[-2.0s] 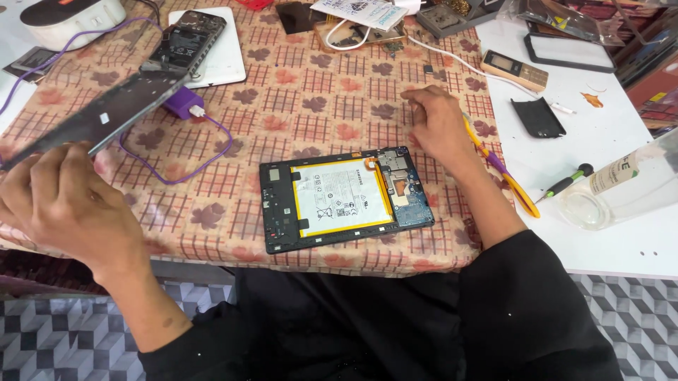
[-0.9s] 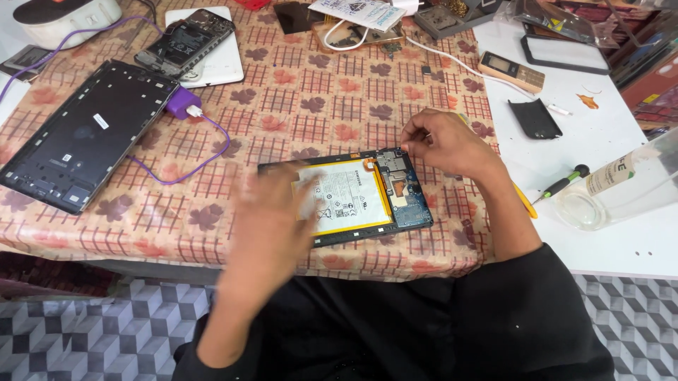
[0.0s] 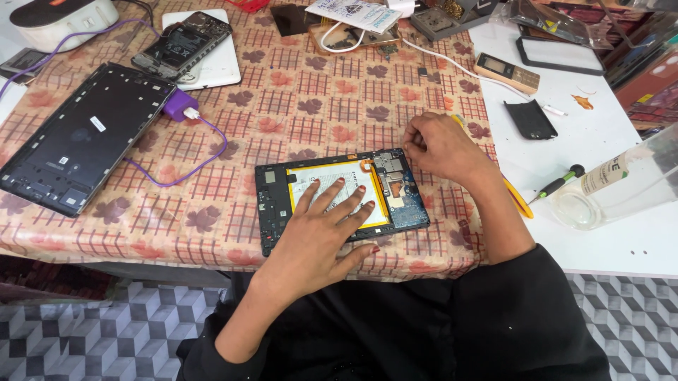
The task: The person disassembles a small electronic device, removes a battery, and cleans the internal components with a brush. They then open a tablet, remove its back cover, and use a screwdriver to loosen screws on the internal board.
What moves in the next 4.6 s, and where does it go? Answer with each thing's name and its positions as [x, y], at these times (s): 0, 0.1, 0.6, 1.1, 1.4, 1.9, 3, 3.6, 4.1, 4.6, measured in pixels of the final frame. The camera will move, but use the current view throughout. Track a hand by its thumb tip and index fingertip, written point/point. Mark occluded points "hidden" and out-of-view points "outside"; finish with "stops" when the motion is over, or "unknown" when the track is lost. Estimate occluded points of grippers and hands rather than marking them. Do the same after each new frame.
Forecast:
black tablet back cover: [88, 137] [88, 137] [79, 133] [255, 116] [343, 123] [341, 124] [344, 118] stops
opened tablet with exposed battery: [341, 201] [342, 201] [342, 201] [339, 205] [339, 211] [339, 210] [368, 197] stops
green and black screwdriver: [557, 184] [557, 184] [557, 184] [557, 184] [557, 184] [557, 184] [557, 184] [555, 164] [523, 150] [473, 127]
left hand: [370, 249]/[367, 209] [347, 246]/[349, 216] [63, 209]/[55, 196] [166, 169]/[168, 165] [281, 150]/[282, 144] [358, 256]/[373, 195] [353, 150]/[355, 145] [353, 152]/[360, 148] [364, 156]/[368, 152] [377, 167]/[385, 155]
right hand: [410, 149]/[412, 142] [410, 145]/[415, 139] [390, 140]/[393, 129] [378, 165]/[378, 152] [422, 159]/[430, 155] [412, 120]/[410, 113] [543, 188]/[534, 175] [546, 178]/[534, 177] [543, 175]/[534, 175] [504, 92]/[537, 57]

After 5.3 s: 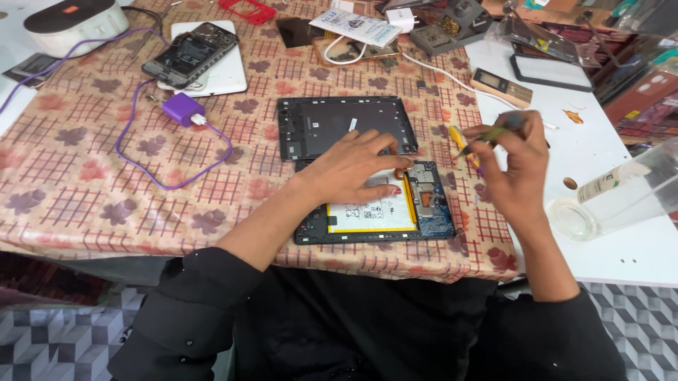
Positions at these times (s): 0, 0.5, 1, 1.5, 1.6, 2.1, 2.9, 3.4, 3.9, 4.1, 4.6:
green and black screwdriver: [486, 138] [472, 152] [473, 152] [473, 152] [479, 149] [476, 151] [475, 152] [481, 153] stops
left hand: [391, 192]/[406, 168] [387, 194]/[400, 177] [386, 194]/[399, 177] [386, 194]/[397, 176] [385, 195]/[397, 175] [384, 195]/[396, 176] [385, 194]/[397, 176] [399, 198]/[411, 179] [429, 195]/[428, 186] [426, 194]/[426, 187] [426, 186]/[427, 181]
right hand: [472, 147]/[473, 135] [463, 155]/[500, 114] [458, 156]/[491, 117] [453, 162]/[486, 121] [455, 161]/[488, 120] [457, 161]/[486, 121] [453, 165]/[483, 126] [455, 169]/[485, 127] [461, 162]/[497, 123] [463, 163]/[496, 124] [460, 164]/[490, 125]

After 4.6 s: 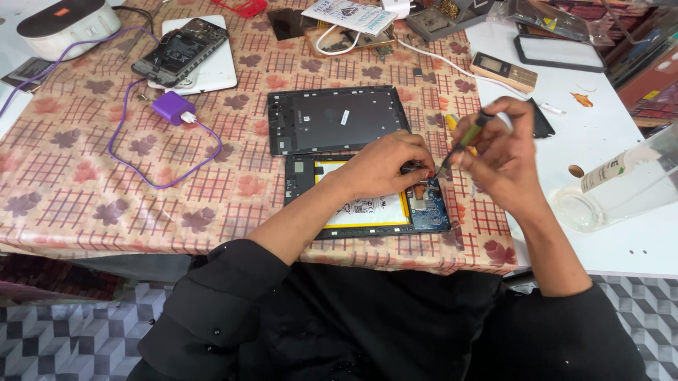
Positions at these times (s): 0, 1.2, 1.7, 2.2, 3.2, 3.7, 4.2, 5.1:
left hand: [426, 178]/[428, 173] [422, 179]/[428, 174] [428, 189]/[425, 181] [361, 119]/[378, 104] [413, 195]/[419, 187] [413, 193]/[421, 187] [414, 195]/[424, 190] [416, 191]/[427, 189]
right hand: [460, 154]/[490, 112] [457, 153]/[492, 108] [469, 144]/[509, 104] [454, 162]/[489, 114] [451, 163]/[483, 117] [458, 166]/[486, 122] [456, 168]/[486, 116] [460, 162]/[493, 114]

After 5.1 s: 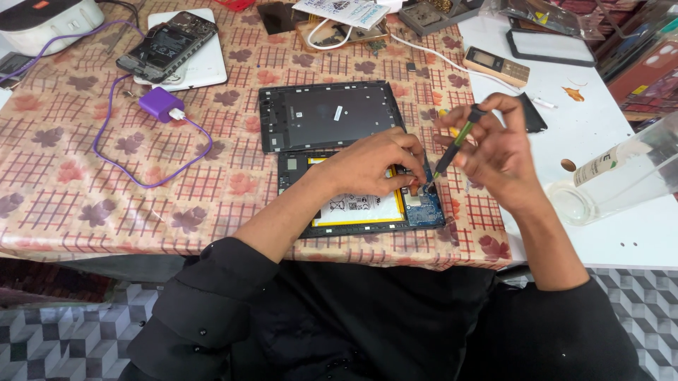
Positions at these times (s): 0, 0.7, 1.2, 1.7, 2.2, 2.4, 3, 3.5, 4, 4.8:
green and black screwdriver: [457, 145] [471, 137] [471, 145] [449, 157] [438, 161] [431, 167] [440, 165] [444, 161] [442, 166] [472, 131]
left hand: [411, 187]/[422, 185] [419, 198]/[426, 188] [423, 193]/[420, 187] [419, 179]/[423, 172] [372, 125]/[378, 114] [403, 177]/[410, 165] [402, 195]/[413, 187] [403, 196]/[414, 191] [403, 196]/[413, 190] [407, 185]/[411, 181]
right hand: [454, 158]/[487, 109] [467, 138]/[510, 105] [467, 147]/[509, 106] [442, 167]/[476, 122] [431, 177]/[460, 132] [430, 181]/[449, 140] [438, 174]/[466, 135] [445, 169]/[472, 128] [445, 175]/[474, 137] [464, 138]/[515, 105]

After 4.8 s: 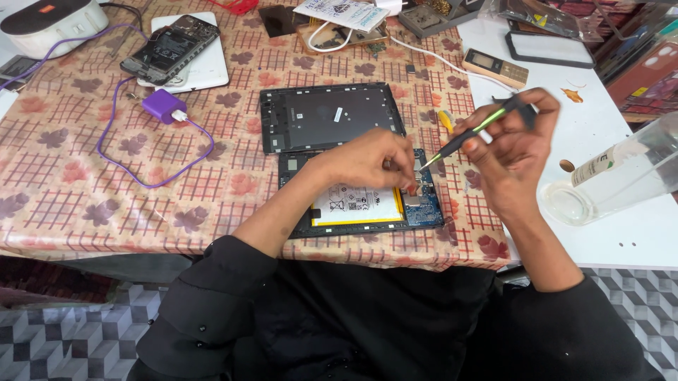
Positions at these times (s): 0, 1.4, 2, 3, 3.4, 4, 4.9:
green and black screwdriver: [471, 132] [428, 117] [431, 116] [437, 115] stops
left hand: [407, 186]/[411, 182] [381, 152]/[391, 152] [382, 151]/[389, 151] [390, 154]/[392, 152] stops
right hand: [463, 139]/[514, 106] [426, 126]/[451, 81] [422, 126]/[455, 79] [430, 124]/[459, 84] [432, 124]/[461, 82] [437, 122]/[466, 80] [433, 126]/[464, 80]

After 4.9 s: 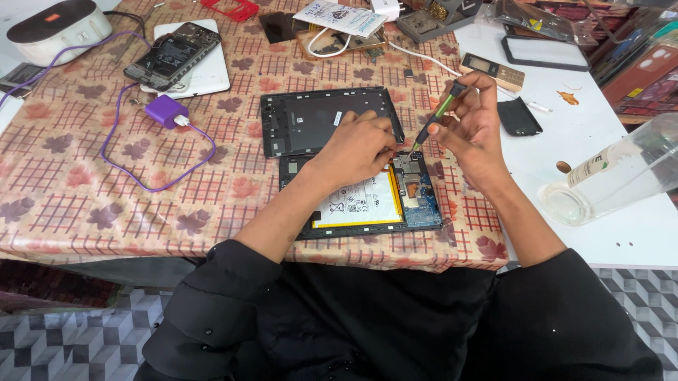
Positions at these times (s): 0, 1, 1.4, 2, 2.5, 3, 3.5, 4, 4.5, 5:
green and black screwdriver: [436, 116] [444, 111] [467, 100] [468, 101] [464, 102] [459, 104] [440, 115] [434, 118] [431, 119] [436, 118]
left hand: [390, 156]/[390, 156] [400, 164]/[403, 160] [401, 157]/[409, 150] [400, 159]/[411, 148] [402, 161]/[406, 152] [404, 156]/[411, 144] [386, 147]/[386, 144] [382, 155]/[385, 153] [386, 157]/[387, 153] [392, 161]/[394, 156]
right hand: [431, 129]/[461, 83] [438, 124]/[471, 74] [455, 117]/[501, 67] [460, 116]/[505, 66] [454, 115]/[502, 60] [447, 116]/[496, 67] [427, 126]/[468, 84] [420, 130]/[459, 85] [425, 129]/[449, 82] [436, 122]/[464, 87]

